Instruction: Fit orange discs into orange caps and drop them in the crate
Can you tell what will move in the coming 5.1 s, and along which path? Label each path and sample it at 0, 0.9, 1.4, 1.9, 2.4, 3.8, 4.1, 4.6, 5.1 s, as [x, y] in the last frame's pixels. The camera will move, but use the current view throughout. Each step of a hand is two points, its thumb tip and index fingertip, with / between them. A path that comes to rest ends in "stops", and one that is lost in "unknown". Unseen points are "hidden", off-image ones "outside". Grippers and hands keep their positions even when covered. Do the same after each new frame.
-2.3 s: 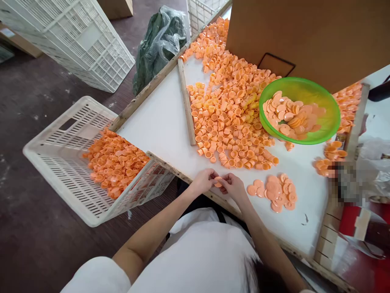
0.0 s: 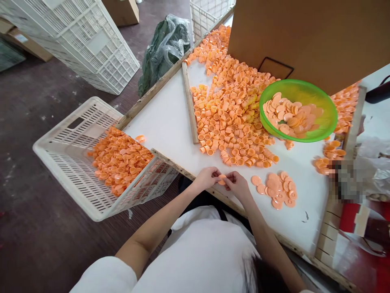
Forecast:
orange disc: [222, 179] [222, 181] [198, 164] [153, 133] stops
orange disc: [256, 181] [256, 181] [256, 181] [256, 181] [237, 180] [223, 176] [228, 170] [173, 138] [173, 138]
orange cap: hidden hidden hidden [198, 152] [222, 176] hidden hidden hidden hidden
left hand: [221, 180]/[221, 178] [221, 180]/[221, 178] [194, 164]/[197, 160] [201, 156]/[200, 151] [222, 179]/[226, 175] [221, 177]/[220, 175] [222, 169]/[224, 169] [199, 154]/[201, 147] [215, 165]/[212, 161]
right hand: [223, 177]/[226, 179] [222, 178]/[225, 179] [248, 176]/[250, 176] [255, 180]/[256, 182] [237, 179]/[239, 180] [221, 178]/[226, 176] [224, 173]/[226, 174] [262, 189]/[261, 184] [256, 186]/[260, 189]

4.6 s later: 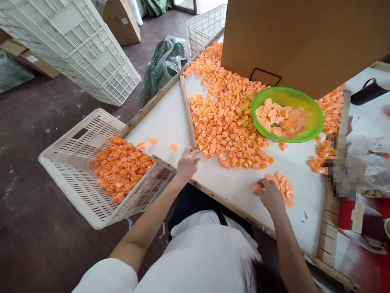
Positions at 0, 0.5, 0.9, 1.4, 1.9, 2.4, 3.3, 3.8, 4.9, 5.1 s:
orange disc: [257, 189] [252, 186] [247, 187] [242, 185] [228, 185] [224, 185] [226, 186] hidden [169, 152] [169, 152]
orange disc: hidden hidden hidden hidden hidden hidden hidden [263, 183] [232, 186] [228, 185]
left hand: [198, 157]/[199, 151] [213, 168]/[211, 164] [216, 164]/[216, 156] [227, 189]/[229, 185] [224, 182]/[225, 180] [225, 187]/[224, 186] [224, 187]/[223, 186] [182, 156]/[182, 150] [219, 184]/[224, 180] [218, 181]/[223, 177]
right hand: [260, 190]/[259, 185] [253, 187]/[258, 190] [247, 187]/[251, 190] [243, 183]/[246, 184] [229, 184]/[232, 186] [225, 185]/[228, 188] [225, 183]/[228, 184] [264, 185]/[264, 180] [234, 185]/[237, 186] [230, 183]/[233, 184]

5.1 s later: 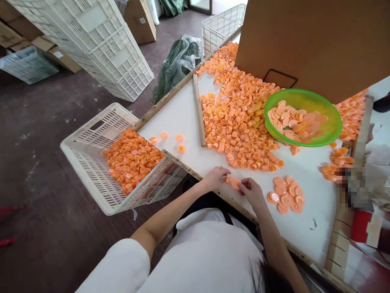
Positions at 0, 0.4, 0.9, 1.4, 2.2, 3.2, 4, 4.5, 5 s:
orange disc: [236, 184] [227, 181] [229, 179] [228, 183] [176, 150] stops
orange disc: hidden hidden hidden hidden [278, 180] [242, 185] [230, 180] stops
left hand: [225, 179]/[231, 175] [228, 181]/[227, 180] [227, 181]/[226, 180] [227, 180]/[226, 179] [229, 165]/[230, 159] [234, 180]/[228, 173] [231, 182]/[228, 180] stops
right hand: [238, 182]/[240, 184] [227, 179]/[231, 181] [226, 183]/[231, 182] [229, 177]/[232, 179] [278, 182]/[280, 175] [245, 183]/[246, 184] [230, 179]/[234, 181] stops

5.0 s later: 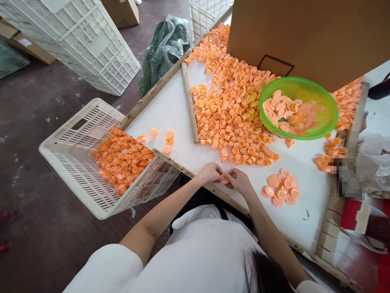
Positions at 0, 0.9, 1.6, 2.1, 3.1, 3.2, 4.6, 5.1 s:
orange disc: [225, 180] [175, 145] stops
orange disc: hidden [276, 182] [247, 181] [221, 174] [222, 175] [222, 175] [177, 154] [177, 154]
orange disc: hidden hidden hidden hidden hidden hidden [258, 183] [249, 184]
orange cap: hidden hidden hidden hidden hidden hidden [224, 156] [222, 175]
left hand: [224, 180]/[222, 178] [214, 156]/[212, 157] [221, 176]/[223, 172] [222, 171]/[220, 172] [222, 171]/[221, 172] [222, 171]/[222, 172] [227, 160]/[226, 153] [222, 177]/[226, 172]
right hand: [224, 175]/[227, 178] [274, 182]/[276, 179] [246, 177]/[249, 177] [222, 171]/[226, 173] [222, 170]/[225, 171] [221, 169]/[224, 171] [259, 183]/[263, 185] [250, 181]/[254, 181]

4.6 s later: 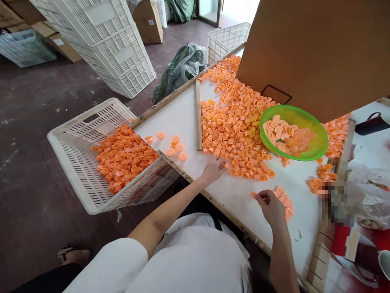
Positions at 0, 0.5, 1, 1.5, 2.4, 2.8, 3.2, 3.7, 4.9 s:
orange disc: [254, 195] [246, 194] [224, 181] [224, 179] [223, 182] [224, 180] [191, 163] [183, 162] [183, 162]
orange disc: hidden hidden hidden hidden hidden hidden hidden [261, 201] [218, 183]
orange cap: [225, 165] [221, 183] [222, 182] [222, 183] hidden hidden hidden hidden hidden
left hand: [227, 169]/[227, 162] [220, 185]/[225, 180] [223, 179]/[222, 178] [227, 178]/[221, 178] [225, 180]/[221, 180] [224, 180]/[221, 180] [191, 160]/[191, 156] [222, 170]/[225, 168] [219, 181]/[219, 181]
right hand: [255, 194]/[259, 198] [247, 192]/[251, 193] [224, 179]/[227, 180] [224, 178]/[227, 180] [223, 177]/[226, 179] [221, 182]/[225, 180] [257, 195]/[260, 193] [258, 202]/[262, 197] [220, 181]/[221, 183]

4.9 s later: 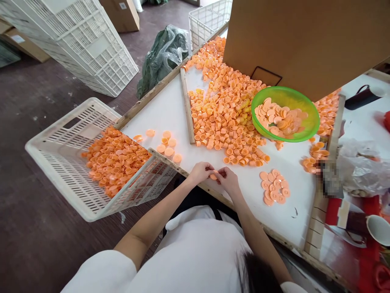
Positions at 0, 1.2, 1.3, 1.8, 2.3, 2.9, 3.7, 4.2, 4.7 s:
orange disc: [214, 175] [211, 174] [198, 163] hidden hidden hidden hidden hidden hidden
orange disc: hidden hidden hidden [264, 175] [239, 179] [222, 181] [222, 180] [220, 180] [167, 153]
left hand: [215, 173]/[215, 173] [210, 169]/[209, 171] [196, 160]/[197, 161] [226, 164]/[228, 158] [226, 174]/[222, 177] [224, 179]/[222, 180] [222, 181]/[221, 180] [219, 177]/[219, 175] [196, 149]/[200, 144]
right hand: [216, 173]/[218, 175] [217, 171]/[218, 173] [230, 171]/[231, 172] [262, 176]/[263, 170] [241, 176]/[242, 177] [224, 178]/[226, 181] [222, 183]/[226, 180] [224, 177]/[228, 178] [262, 184]/[266, 182]

